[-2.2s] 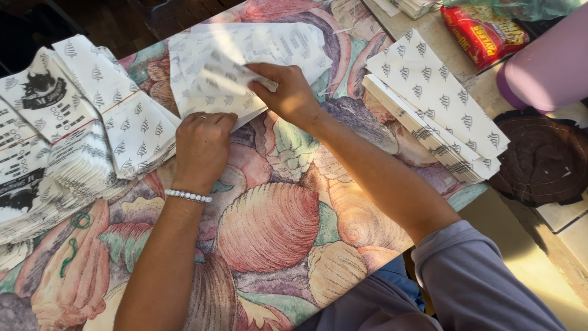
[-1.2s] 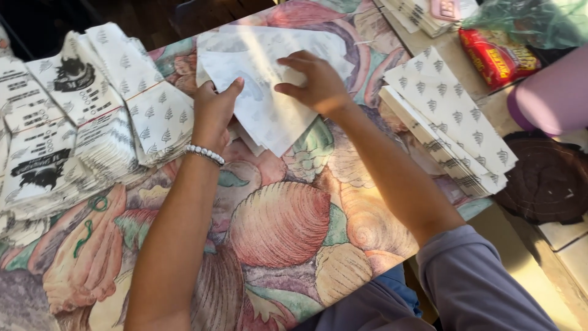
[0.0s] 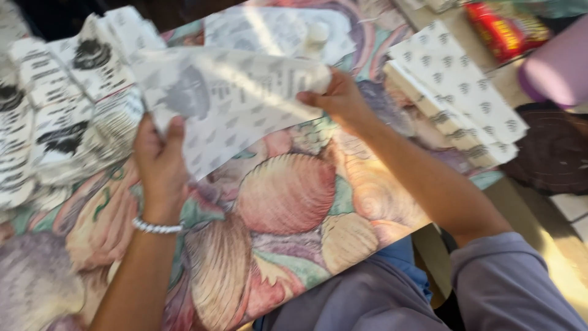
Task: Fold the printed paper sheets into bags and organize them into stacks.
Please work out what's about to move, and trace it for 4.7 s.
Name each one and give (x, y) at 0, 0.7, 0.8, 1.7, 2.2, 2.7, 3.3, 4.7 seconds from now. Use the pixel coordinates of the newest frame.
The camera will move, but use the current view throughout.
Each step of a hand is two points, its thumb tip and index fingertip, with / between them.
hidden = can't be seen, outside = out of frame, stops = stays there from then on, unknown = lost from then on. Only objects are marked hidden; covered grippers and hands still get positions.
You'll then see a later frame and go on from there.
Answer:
bunch of printed white paper sheets: (225, 99) (229, 102) (231, 98) (238, 105) (246, 102) (241, 102) (238, 100) (302, 224)
left hand: (177, 115)/(173, 107) (173, 114)/(173, 110) (166, 113)/(172, 131) (174, 124)/(172, 120) (174, 121)/(175, 111) (170, 121)/(164, 102) (174, 124)/(182, 124) (237, 193)/(225, 167)
right hand: (295, 102)/(300, 74) (306, 98)/(306, 61) (306, 99)/(307, 66) (306, 103)/(307, 70) (307, 105)/(305, 86) (306, 104)/(305, 82) (320, 83)/(333, 38) (278, 163)/(278, 164)

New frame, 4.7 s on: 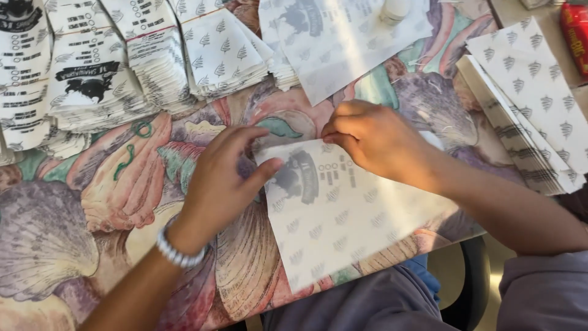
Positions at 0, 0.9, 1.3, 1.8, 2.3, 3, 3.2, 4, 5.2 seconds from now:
bunch of printed white paper sheets: (345, 207) (333, 198) (333, 196) (333, 192) (338, 191) (341, 190) (344, 192) (345, 197) (352, 191)
left hand: (282, 162)/(268, 131) (277, 137)/(280, 138) (276, 136)/(279, 138) (272, 138)/(278, 138) (280, 141)/(285, 139) (286, 138)/(285, 140) (248, 145)/(239, 151) (293, 170)/(303, 139) (317, 169)/(325, 133)
right hand: (328, 137)/(326, 138) (326, 136)/(327, 139) (324, 140)/(321, 135) (331, 140)/(325, 138) (337, 143)/(318, 139) (335, 140)/(314, 138) (337, 143)/(315, 141) (397, 136)/(377, 146) (394, 148)/(342, 138)

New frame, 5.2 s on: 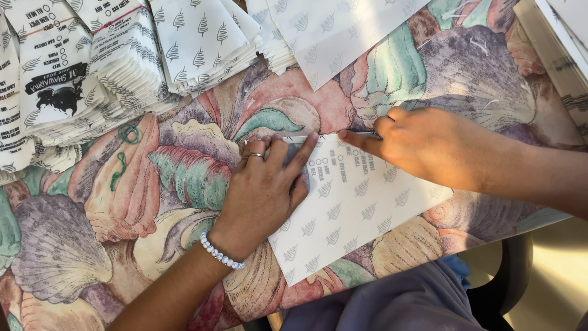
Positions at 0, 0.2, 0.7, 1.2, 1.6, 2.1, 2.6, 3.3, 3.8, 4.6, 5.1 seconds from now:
bunch of printed white paper sheets: (349, 198) (345, 201) (337, 202) (322, 212) (317, 208) (324, 206) (321, 217) (318, 211) (324, 198) (328, 202) (337, 154)
left hand: (307, 175)/(313, 132) (304, 178)/(308, 138) (297, 187)/(308, 143) (287, 183)/(297, 145) (296, 185)/(302, 146) (279, 180)/(277, 149) (283, 182)/(287, 149) (279, 177)/(292, 146) (288, 174)/(293, 142) (304, 158)/(301, 142) (321, 133)/(310, 116)
right hand: (404, 141)/(339, 130) (421, 141)/(373, 131) (465, 141)/(450, 149) (348, 164)/(339, 154) (363, 159)/(356, 150) (396, 160)/(392, 150) (317, 166)/(316, 157) (324, 149)/(322, 145) (408, 149)/(409, 139) (424, 154)/(416, 148) (518, 97)/(517, 55)

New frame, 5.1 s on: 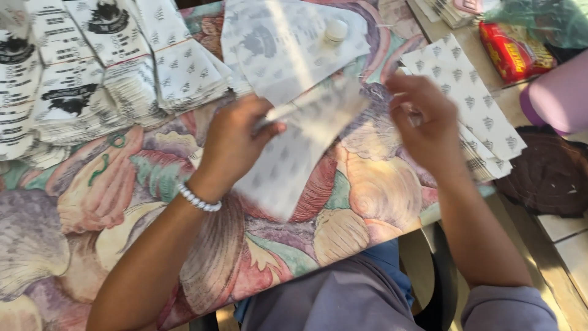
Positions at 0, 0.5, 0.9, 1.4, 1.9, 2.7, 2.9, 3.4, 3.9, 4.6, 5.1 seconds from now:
bunch of printed white paper sheets: (294, 143) (288, 76) (289, 72) (291, 70) (286, 70) (286, 74) (289, 79) (345, 125) (325, 108) (331, 113) (334, 115)
left hand: (284, 127)/(276, 115) (249, 101)/(247, 102) (252, 102)/(244, 98) (252, 102)/(251, 98) (249, 100)/(248, 95) (249, 101)/(246, 94) (253, 103)/(250, 102) (238, 120)/(231, 66) (266, 122)/(264, 102) (259, 116)/(255, 99) (259, 119)/(262, 101)
right hand: (394, 106)/(384, 82) (323, 97)/(316, 75) (320, 96)/(324, 89) (313, 99)/(321, 96) (307, 100)/(314, 92) (322, 107)/(329, 99) (325, 104)/(333, 98) (372, 115)/(364, 106) (416, 80)/(419, 18) (369, 103)/(371, 78) (370, 104)/(372, 74)

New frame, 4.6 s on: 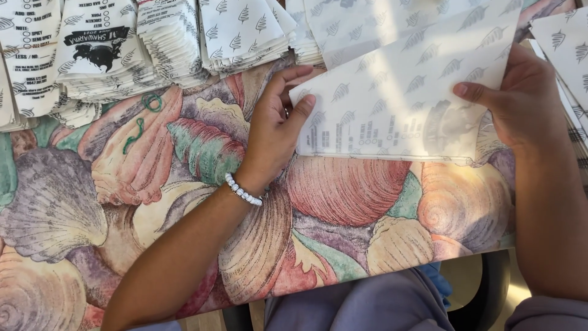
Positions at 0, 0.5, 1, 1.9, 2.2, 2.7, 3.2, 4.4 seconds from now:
bunch of printed white paper sheets: (404, 101) (408, 103) (408, 106) (397, 126) (398, 130) (405, 130) (395, 131) (394, 131)
left hand: (313, 96)/(311, 72) (311, 99)/(318, 76) (311, 103)/(323, 82) (314, 109)/(330, 91) (314, 112)/(330, 96) (313, 183)/(342, 168) (287, 184)/(335, 168) (317, 186)/(334, 176)
right hand: (457, 91)/(468, 55) (459, 92)/(470, 49) (459, 92)/(478, 52) (359, 181)/(341, 176) (361, 205)/(340, 188) (367, 208)/(348, 185) (453, 187)/(423, 184) (436, 182)/(431, 182)

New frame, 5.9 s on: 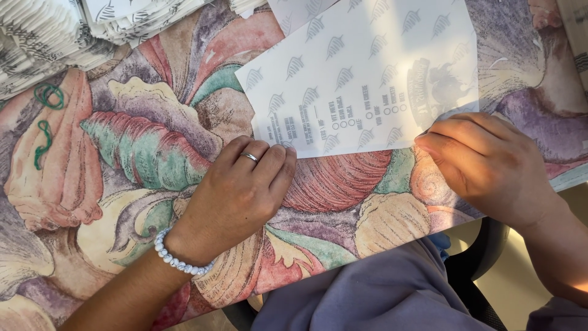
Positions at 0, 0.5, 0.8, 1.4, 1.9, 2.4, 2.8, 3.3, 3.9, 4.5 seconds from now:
bunch of printed white paper sheets: (367, 85) (363, 81) (364, 81) (367, 77) (353, 214) (486, 136) (344, 64) (369, 43) (369, 55) (393, 61)
left hand: (277, 160)/(289, 151) (275, 151)/(281, 143) (276, 148)/(278, 145) (274, 147)/(280, 144) (389, 256)/(446, 67) (388, 70)/(383, 54) (280, 84)/(267, 27) (278, 66)/(280, 41) (275, 61)/(274, 45) (280, 65)/(280, 42)
right hand: (430, 139)/(425, 145) (433, 132)/(426, 136) (434, 130)/(412, 131) (448, 139)/(400, 119) (440, 215)/(441, 208) (564, 133)/outside (479, 33)/outside (485, 38)/outside (469, 53)/outside (510, 53)/outside

